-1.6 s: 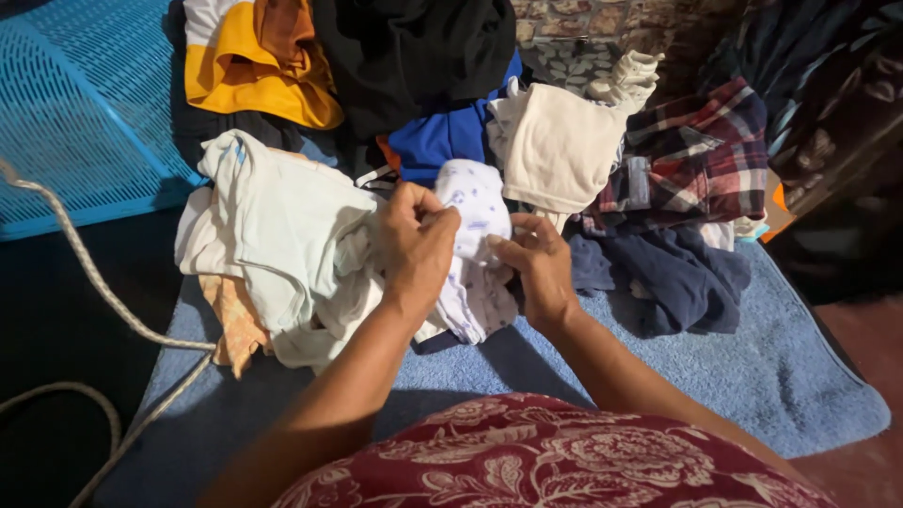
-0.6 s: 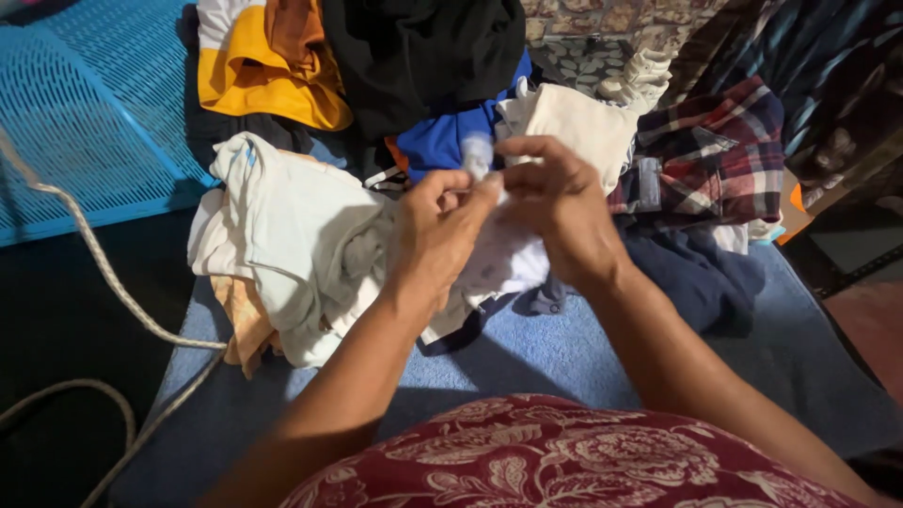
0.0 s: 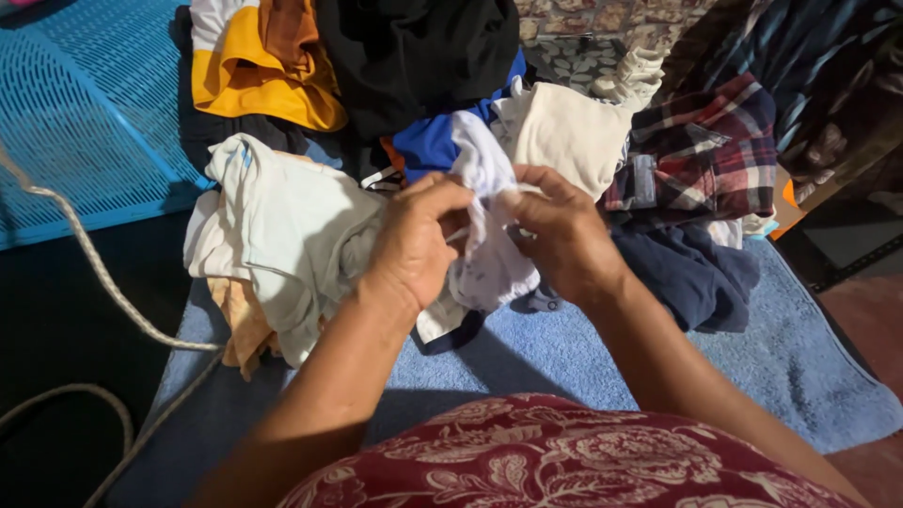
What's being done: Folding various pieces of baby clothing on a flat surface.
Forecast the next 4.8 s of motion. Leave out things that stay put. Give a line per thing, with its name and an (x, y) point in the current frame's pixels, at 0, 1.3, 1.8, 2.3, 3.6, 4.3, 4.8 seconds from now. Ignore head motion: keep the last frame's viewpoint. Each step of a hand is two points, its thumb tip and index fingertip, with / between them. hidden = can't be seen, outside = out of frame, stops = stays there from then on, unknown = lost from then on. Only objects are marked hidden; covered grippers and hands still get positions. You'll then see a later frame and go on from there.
white baby garment with purple print: (488, 226) (493, 214) (497, 201) (522, 179) (520, 207) (566, 123) (544, 160)
white and navy striped baby romper: (447, 325) (447, 325) (447, 325) (447, 325) (447, 325) (447, 325) (476, 256)
left hand: (461, 189)/(463, 187) (521, 200)/(512, 153) (494, 150)/(508, 144) (509, 162)/(503, 138) (477, 187)/(480, 152) (469, 202)/(458, 171) (474, 264)/(468, 226)
right hand: (515, 197)/(508, 181) (537, 169)/(523, 125) (593, 138)/(565, 106) (560, 137)/(551, 120) (549, 195)/(543, 174) (603, 106)/(624, 67) (574, 157)/(576, 117)

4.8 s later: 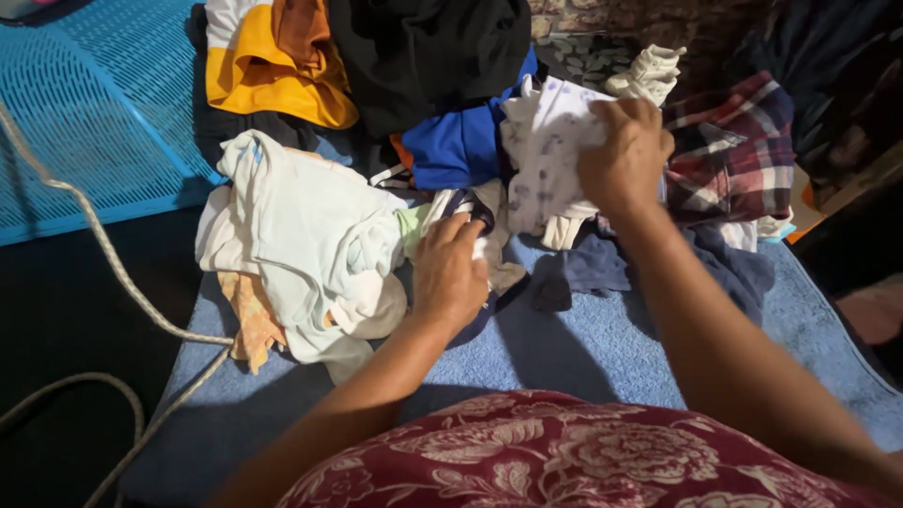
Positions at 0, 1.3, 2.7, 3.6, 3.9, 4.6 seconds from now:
white baby garment with purple print: (553, 155) (593, 140) stops
white and navy striped baby romper: (483, 251) (465, 267) (466, 267) (539, 236) (532, 229) (539, 232)
left hand: (481, 260)/(476, 222) (461, 251)/(462, 240) (472, 229)/(456, 218) (501, 266)/(501, 200) (444, 212)/(446, 178) (542, 256)/(587, 199)
right hand: (584, 153)/(587, 112) (482, 263)/(487, 264) (489, 273)/(495, 262) (586, 216)/(586, 162) (628, 217)/(633, 184) (548, 289)/(544, 237)

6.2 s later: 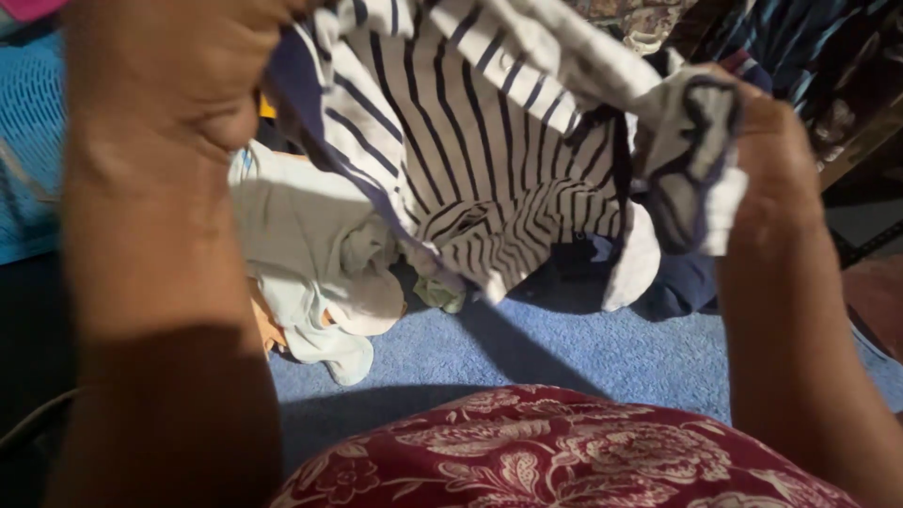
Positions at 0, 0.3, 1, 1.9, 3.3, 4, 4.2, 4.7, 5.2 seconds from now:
white and navy striped baby romper: (494, 155) (493, 163) (465, 225) (483, 257) (483, 269) (488, 252) (491, 258) (472, 280) (508, 260)
right hand: (713, 97)/(700, 86) (687, 98)/(661, 87) (568, 220)/(570, 198) (582, 218)/(597, 182) (526, 317)/(524, 256) (611, 221)/(606, 206) (586, 215)/(576, 201) (601, 292)/(592, 279) (623, 236)/(620, 216)

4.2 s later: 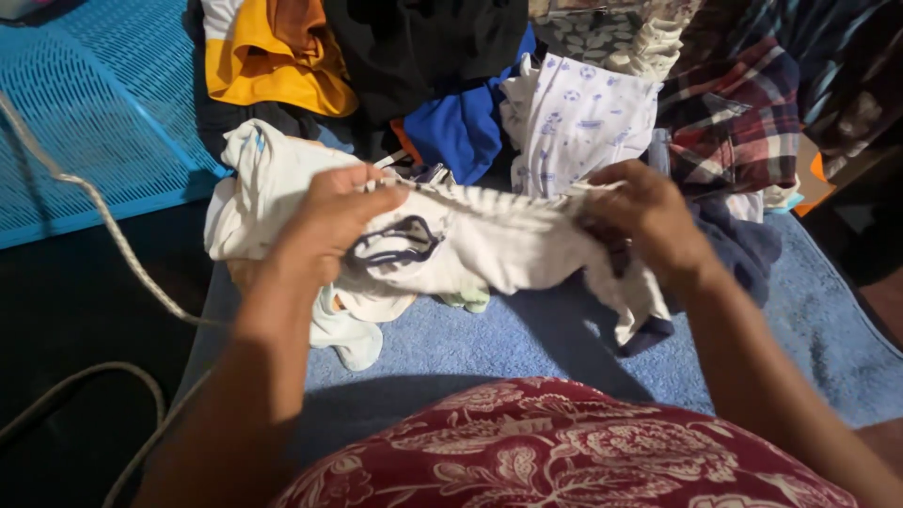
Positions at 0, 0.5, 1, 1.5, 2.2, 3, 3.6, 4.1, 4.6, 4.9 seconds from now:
white and navy striped baby romper: (501, 243) (481, 264) (520, 247) (528, 253) (513, 271) (589, 268) (616, 282) (607, 255) (616, 181) (593, 84)
left hand: (408, 199)/(410, 189) (388, 256)/(396, 254) (410, 177)/(408, 169) (413, 206)/(410, 191) (413, 243)/(406, 173) (557, 207)/(537, 146) (561, 275)/(544, 283) (607, 211)/(610, 198) (642, 102)/(667, 67) (454, 71)/(448, 44)
right hand: (599, 201)/(588, 187) (612, 280)/(602, 267) (636, 223)/(633, 203) (720, 216)/(702, 218) (512, 266)/(508, 210) (641, 236)/(597, 224) (665, 270)/(649, 262) (642, 263)/(625, 241) (612, 190)/(621, 127) (633, 32)/outside

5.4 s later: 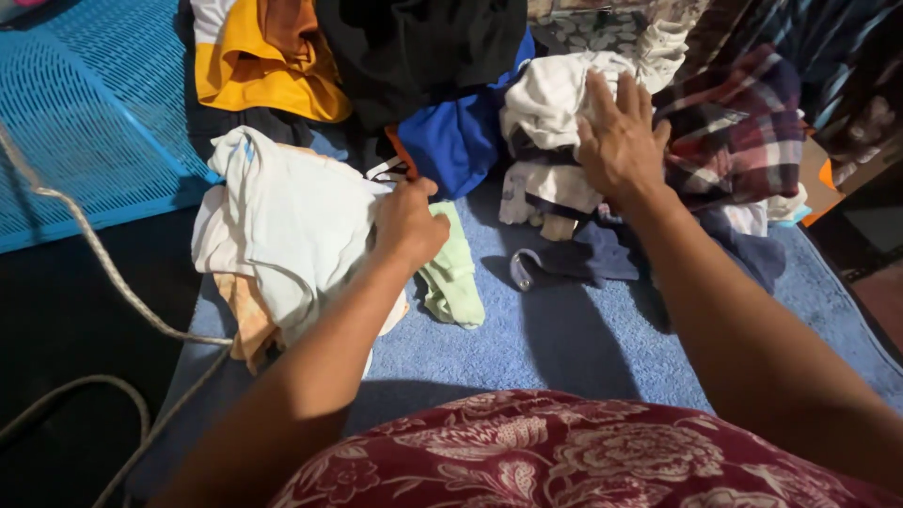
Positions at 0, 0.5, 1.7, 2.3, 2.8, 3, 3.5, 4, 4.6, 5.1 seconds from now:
white and navy striped baby romper: (567, 127) (569, 133) (556, 106) stops
light green baby garment: (450, 268) (466, 286) (506, 299) (520, 242) (505, 258) (505, 260) (498, 287) (508, 283) (504, 254) (491, 300)
left hand: (442, 214)/(432, 187) (458, 235)/(458, 228) (514, 261)/(520, 250) (487, 211)/(481, 205) (495, 215)/(493, 194) (489, 235)/(489, 225) (511, 236)/(508, 210) (508, 260)/(519, 209) (459, 219)/(471, 190) (513, 230)/(510, 207)
right hand: (578, 125)/(595, 73) (579, 137)/(593, 83) (509, 296)/(500, 253) (557, 216)/(549, 208) (548, 222)/(536, 202) (551, 227)/(558, 216) (514, 258)/(519, 236) (520, 249)/(524, 237) (573, 216)/(566, 223) (503, 290)/(491, 261)

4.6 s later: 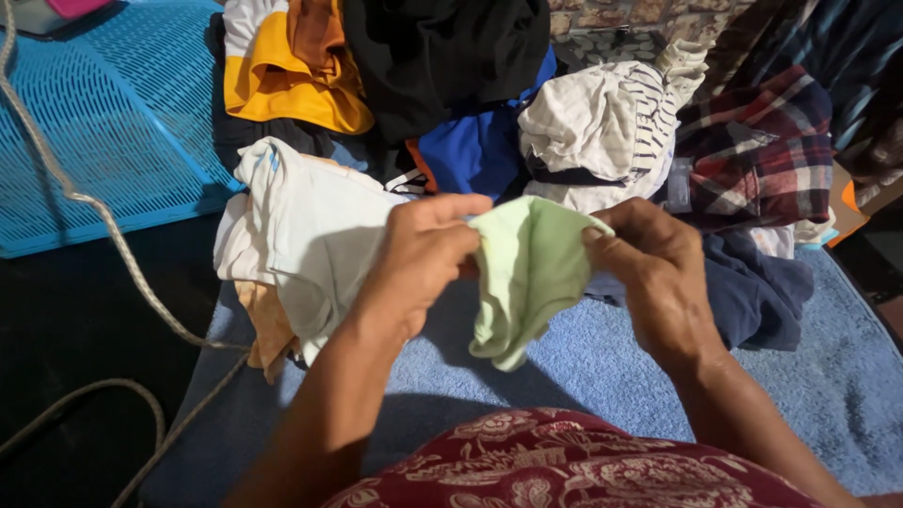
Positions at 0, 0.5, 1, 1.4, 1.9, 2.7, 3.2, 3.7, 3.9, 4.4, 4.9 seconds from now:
light green baby garment: (525, 271) (512, 317) (518, 326) (551, 299) (545, 223) (593, 147) stops
pale mint-white footed onesie: (322, 229) (322, 229) (322, 229) (322, 229) (322, 229) (329, 236) (342, 229) (456, 298) (475, 288) (464, 282) (479, 282)
left hand: (479, 234)/(491, 205) (533, 247)/(530, 223) (535, 284)/(559, 256) (535, 294)/(538, 261) (507, 225)/(500, 206) (356, 212)/(314, 179) (334, 220)/(322, 206) (517, 281)/(511, 276) (492, 243)/(444, 204) (418, 206)/(409, 180) (435, 183)/(446, 121)
right hand: (595, 234)/(587, 241) (523, 307)/(511, 277) (569, 280)/(567, 193) (578, 248)/(577, 250) (574, 196)/(577, 161) (626, 136)/(707, 55) (512, 270)/(509, 252) (525, 262)/(502, 256) (545, 259)/(517, 240) (593, 250)/(570, 248) (525, 283)/(507, 268)

